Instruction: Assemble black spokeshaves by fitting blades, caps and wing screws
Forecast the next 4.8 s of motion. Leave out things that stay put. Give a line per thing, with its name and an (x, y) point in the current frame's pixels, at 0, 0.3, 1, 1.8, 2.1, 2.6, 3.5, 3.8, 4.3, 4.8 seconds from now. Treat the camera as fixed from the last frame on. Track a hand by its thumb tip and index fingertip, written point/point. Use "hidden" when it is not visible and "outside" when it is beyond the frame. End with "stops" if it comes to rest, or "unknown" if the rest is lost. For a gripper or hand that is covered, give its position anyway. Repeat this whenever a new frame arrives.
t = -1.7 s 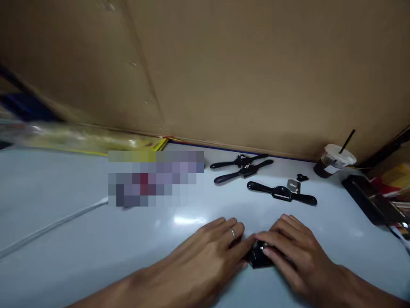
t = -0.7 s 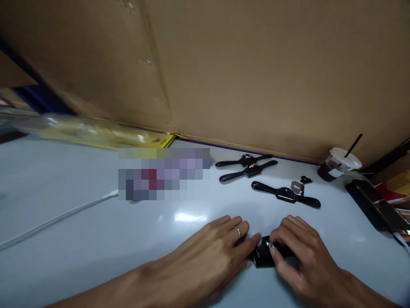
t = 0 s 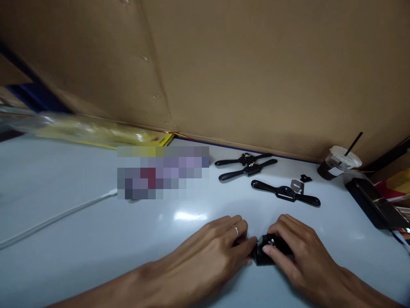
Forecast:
black spokeshave body: (266, 253) (268, 251) (268, 252) (269, 252) (269, 251) (272, 221) (289, 206) (292, 197) (296, 193) (277, 200)
black spokeshave body: (285, 193) (285, 193) (285, 193) (285, 193) (286, 194) (295, 195) (319, 196) (320, 194) (328, 194) (328, 196)
black spokeshave body: (252, 169) (252, 169) (252, 169) (252, 169) (252, 169) (252, 169) (236, 194) (245, 210) (249, 226) (264, 239)
slotted steel blade: hidden (269, 234) (279, 218) (279, 218) (279, 218) (277, 204) (288, 194) (289, 188) stops
black blade cap: (267, 245) (275, 228) (286, 211) (287, 209) (287, 209) (286, 202) hidden hidden hidden (307, 193)
black blade cap: (252, 168) (252, 168) (252, 168) (252, 168) (252, 168) (252, 168) (235, 192) (245, 208) (249, 223) (263, 235)
silver wing screw: hidden hidden hidden hidden hidden hidden (235, 188) (244, 205) (252, 219) (265, 230)
left hand: (250, 251)/(251, 256) (248, 251)/(248, 256) (244, 249)/(250, 256) (243, 249)/(258, 251) (234, 252)/(254, 249) (235, 204)/(247, 184) (215, 207)/(224, 203) (220, 221)/(224, 227) (224, 224)/(228, 234) (244, 238)/(249, 245)
right hand: (266, 243)/(269, 245) (275, 225)/(277, 231) (290, 206)/(283, 207) (300, 197)/(295, 192) (303, 202)/(299, 197) (285, 209)/(281, 189) (294, 202)/(291, 185) (299, 194)/(295, 183) (304, 190)/(298, 185) (275, 235)/(269, 231)

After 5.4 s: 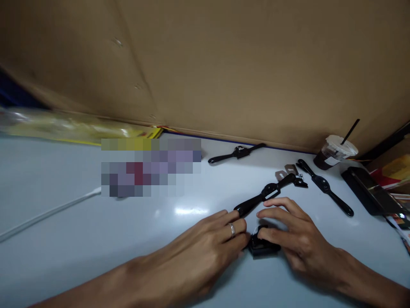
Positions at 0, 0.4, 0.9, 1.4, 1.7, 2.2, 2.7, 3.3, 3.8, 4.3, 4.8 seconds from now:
silver wing screw: (262, 230) (265, 235) (265, 236) (265, 236) (266, 236) (261, 235) (265, 237) (265, 235) (266, 237) stops
left hand: (227, 247)/(244, 254) (234, 241)/(250, 244) (231, 243)/(248, 247) (233, 243)/(249, 247) (231, 243)/(249, 247) (233, 241)/(244, 249) (231, 242)/(250, 243) (229, 244)/(252, 243) (229, 244)/(251, 245) (226, 250)/(248, 250) (228, 250)/(247, 252)
right hand: (280, 230)/(262, 248) (288, 226)/(277, 238) (282, 245)/(257, 248) (286, 246)/(262, 252) (285, 251)/(261, 260) (286, 239)/(262, 243) (274, 237)/(264, 240) (280, 232)/(267, 238) (269, 240)/(259, 238) (261, 243)/(263, 245) (264, 245)/(262, 252)

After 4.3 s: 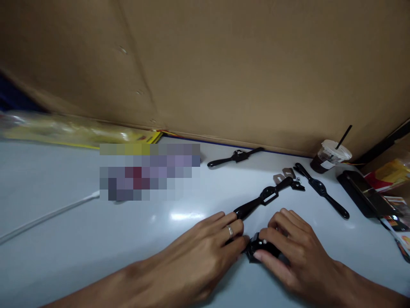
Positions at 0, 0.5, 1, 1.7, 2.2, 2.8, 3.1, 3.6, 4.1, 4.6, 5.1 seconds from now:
black blade cap: (261, 246) (260, 247) (261, 247) (262, 242) (261, 246) (260, 246) (263, 243) (261, 243) (261, 244) (274, 219) (274, 218)
left hand: (225, 254)/(246, 253) (226, 254)/(245, 256) (229, 253)/(246, 257) (230, 245)/(249, 248) (232, 246)/(246, 251) (231, 247)/(247, 251) (230, 248)/(248, 249) (229, 250)/(246, 251) (230, 245)/(249, 247) stops
right hand: (259, 246)/(261, 248) (262, 248)/(261, 255) (264, 243)/(259, 248) (260, 240)/(259, 241) (266, 242)/(263, 249) (266, 241)/(261, 250) (267, 240)/(256, 233) (263, 238)/(258, 242) (262, 243)/(257, 249) (271, 215)/(273, 219) (266, 230)/(272, 234)

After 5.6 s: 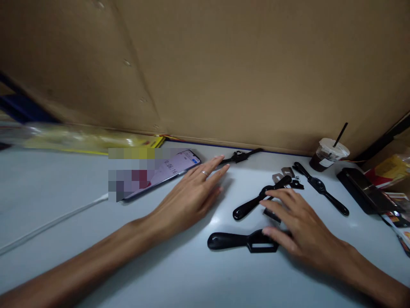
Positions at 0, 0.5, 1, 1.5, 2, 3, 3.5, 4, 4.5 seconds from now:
black spokeshave body: (266, 193) (266, 193) (264, 188) (260, 177) stops
black spokeshave body: (262, 242) (263, 242) (265, 214) (267, 202) stops
black spokeshave body: (238, 157) (213, 176) (223, 181) (252, 221) (256, 255) stops
black blade cap: (239, 157) (213, 175) (223, 179) (251, 217) (255, 250) stops
silver wing screw: hidden hidden (221, 176) (249, 211) (258, 244) stops
left hand: (221, 188)/(229, 169) (217, 187)/(212, 175) (217, 188)/(205, 195) (238, 224)/(224, 231) (250, 261)/(234, 260) (251, 268)/(232, 261) stops
right hand: (265, 226)/(260, 206) (257, 242)/(253, 211) (265, 209)/(261, 202) (310, 166)/(306, 171) (262, 250)/(254, 243) (274, 255)/(258, 271) (265, 267)/(253, 278) (265, 258)/(255, 266) (263, 261)/(255, 268)

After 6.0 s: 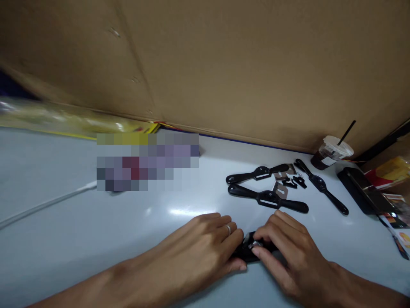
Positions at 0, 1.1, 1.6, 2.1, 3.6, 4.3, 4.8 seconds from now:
black spokeshave body: (318, 183) (318, 183) (318, 183) (318, 183) (290, 182) (263, 244) (265, 244)
black spokeshave body: (252, 249) (254, 247) (247, 211) (219, 170) (237, 161) stops
black blade cap: (254, 244) (267, 211) hidden hidden hidden hidden hidden
left hand: (251, 261)/(230, 254) (245, 258)/(228, 254) (231, 220)/(216, 216) (213, 175)/(197, 183) (228, 211)/(249, 190) (239, 243)/(240, 251) (238, 246)/(242, 251)
right hand: (259, 243)/(252, 244) (265, 210)/(265, 209) (278, 189)/(272, 189) (286, 184)/(285, 183) (295, 188)/(298, 189) (295, 205)/(295, 198) (273, 211)/(274, 217)

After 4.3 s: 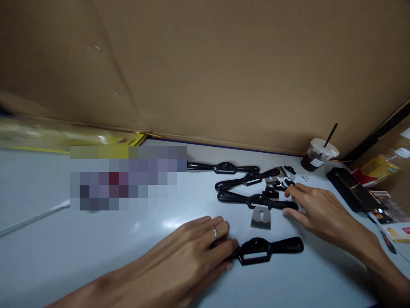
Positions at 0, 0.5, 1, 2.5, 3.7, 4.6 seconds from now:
black spokeshave body: (254, 251) (257, 250) (255, 250) (256, 259) stops
slotted steel blade: (261, 218) (260, 217) (249, 214) (249, 214) (267, 226) (261, 232)
left hand: (229, 252)/(231, 260) (228, 255)/(233, 260) (230, 250)/(233, 262) (229, 252)/(236, 255) (228, 254)/(239, 249) (225, 255)/(240, 247)
right hand: (286, 208)/(286, 201) (265, 215)/(266, 221) (299, 178)/(302, 182) (294, 175)/(291, 180) (272, 233)/(272, 222) (263, 225)/(260, 232)

